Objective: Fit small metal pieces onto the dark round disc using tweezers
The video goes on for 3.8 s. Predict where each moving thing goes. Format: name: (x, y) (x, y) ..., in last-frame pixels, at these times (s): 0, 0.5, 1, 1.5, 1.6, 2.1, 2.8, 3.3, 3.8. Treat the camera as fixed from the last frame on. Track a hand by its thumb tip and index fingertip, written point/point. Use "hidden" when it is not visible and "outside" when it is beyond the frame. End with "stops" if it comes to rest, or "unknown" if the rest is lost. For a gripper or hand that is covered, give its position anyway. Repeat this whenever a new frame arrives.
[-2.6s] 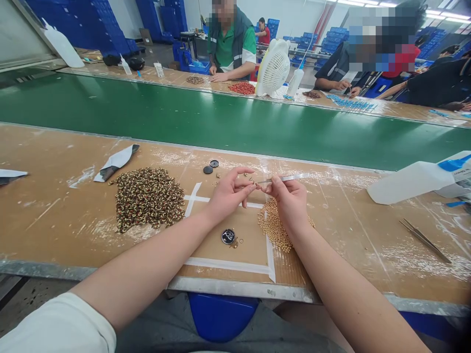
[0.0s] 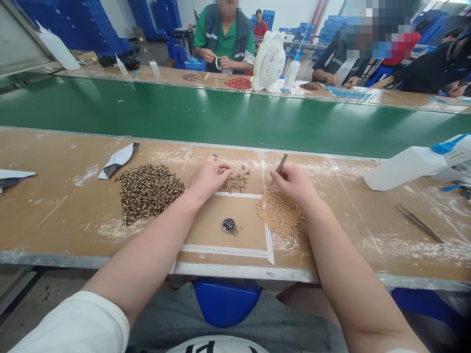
metal tweezers: (280, 168) (277, 169) (278, 169) (278, 167) (278, 168) (276, 176) (274, 178) (276, 175) (280, 170)
small brass metal piece: hidden (242, 169) (252, 177) (251, 176) (251, 176) (252, 179) (250, 179) (251, 179) (236, 163)
left hand: (231, 171)/(231, 172) (244, 172)/(243, 176) (253, 175)/(253, 183) (253, 175)/(252, 184) (253, 174)/(251, 185) (252, 175)/(250, 186) (252, 174)/(251, 186) (252, 176)/(253, 186) (235, 163)/(235, 170)
right hand: (272, 173)/(282, 183) (268, 174)/(273, 183) (265, 171)/(262, 175) (268, 167)/(263, 174) (268, 169)/(264, 175) (261, 179)/(258, 179) (261, 180)/(256, 179) (262, 178)/(258, 181) (267, 172)/(265, 182)

